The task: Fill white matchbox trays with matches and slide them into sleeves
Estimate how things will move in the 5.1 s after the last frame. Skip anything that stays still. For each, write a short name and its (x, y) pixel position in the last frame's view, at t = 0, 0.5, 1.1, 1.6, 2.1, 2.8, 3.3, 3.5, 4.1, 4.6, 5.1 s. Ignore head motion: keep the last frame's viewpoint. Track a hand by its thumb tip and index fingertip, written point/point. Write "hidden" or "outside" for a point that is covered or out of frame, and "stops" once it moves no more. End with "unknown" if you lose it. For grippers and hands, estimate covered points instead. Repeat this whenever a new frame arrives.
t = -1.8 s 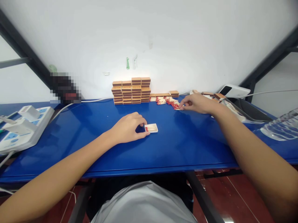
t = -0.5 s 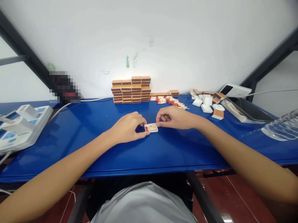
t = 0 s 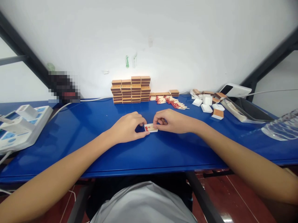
red-tipped match: hidden hidden (183, 109) (181, 111) (180, 110) (150, 127) (150, 126) (150, 126) hidden hidden hidden
right hand: (155, 128)/(157, 129) (172, 110)/(175, 111) (188, 110)/(188, 111) (181, 111)/(183, 112) (182, 111)/(183, 112) (154, 126)/(155, 128) (156, 126)/(156, 128) (155, 125)/(156, 127) (181, 110)/(183, 109) (182, 110)/(184, 111) (177, 112)/(182, 113)

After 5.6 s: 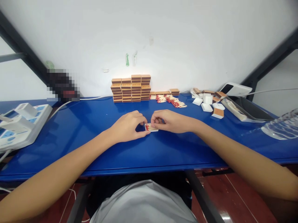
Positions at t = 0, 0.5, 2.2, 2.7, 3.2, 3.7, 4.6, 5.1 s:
red-tipped match: hidden hidden (182, 108) (181, 108) (180, 109) (151, 125) (151, 125) hidden
right hand: (151, 127)/(154, 127) (164, 116)/(167, 117) unknown

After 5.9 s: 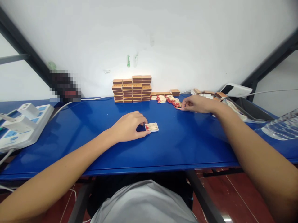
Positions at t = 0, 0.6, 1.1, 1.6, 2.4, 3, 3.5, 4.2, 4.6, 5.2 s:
small bunch of red-tipped matches: (180, 109) (180, 111) (179, 110) (174, 110) (170, 114) (169, 114) (168, 114) (168, 114) (151, 126) (155, 123)
right hand: (179, 111)/(184, 111) (179, 112)/(183, 112) (177, 110)/(181, 111) (173, 111)/(176, 111) (173, 118)/(179, 117) (169, 116)/(173, 115) (169, 116)/(173, 116) (168, 117)/(172, 117) (154, 126)/(157, 128) (159, 121)/(162, 121)

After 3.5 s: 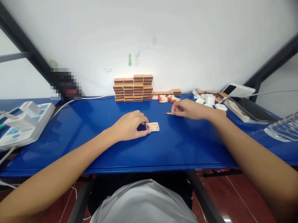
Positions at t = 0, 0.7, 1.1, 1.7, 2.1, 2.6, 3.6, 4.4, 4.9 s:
small bunch of red-tipped matches: (170, 113) (170, 113) (153, 125) stops
right hand: (171, 115)/(175, 115) (170, 116)/(174, 116) (156, 125)/(158, 127) (161, 120)/(163, 121) (156, 124)/(159, 124) (167, 115)/(172, 112) (177, 109)/(182, 108) stops

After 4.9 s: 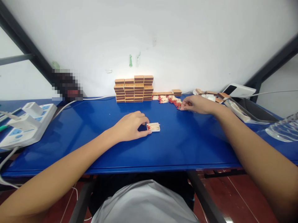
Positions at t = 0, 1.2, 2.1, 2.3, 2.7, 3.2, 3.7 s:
red-tipped match: (180, 110) (153, 126) (153, 126) (153, 126) hidden hidden hidden
red-tipped match: hidden hidden hidden hidden (181, 107) (181, 110) (157, 121)
right hand: (177, 110)/(182, 111) (155, 125)/(159, 126) (152, 126)/(158, 126) (152, 124)/(157, 125) (182, 105)/(184, 107) (179, 111)/(184, 111) (158, 121)/(161, 122)

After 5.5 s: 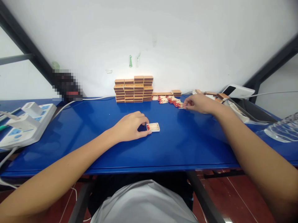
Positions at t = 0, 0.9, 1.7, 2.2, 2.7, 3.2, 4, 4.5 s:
red-tipped match: hidden (176, 112) (173, 112) (153, 126) (153, 126) hidden hidden hidden
red-tipped match: hidden (176, 113) (175, 116) (175, 116) (175, 116) (175, 116) (182, 108) (161, 120)

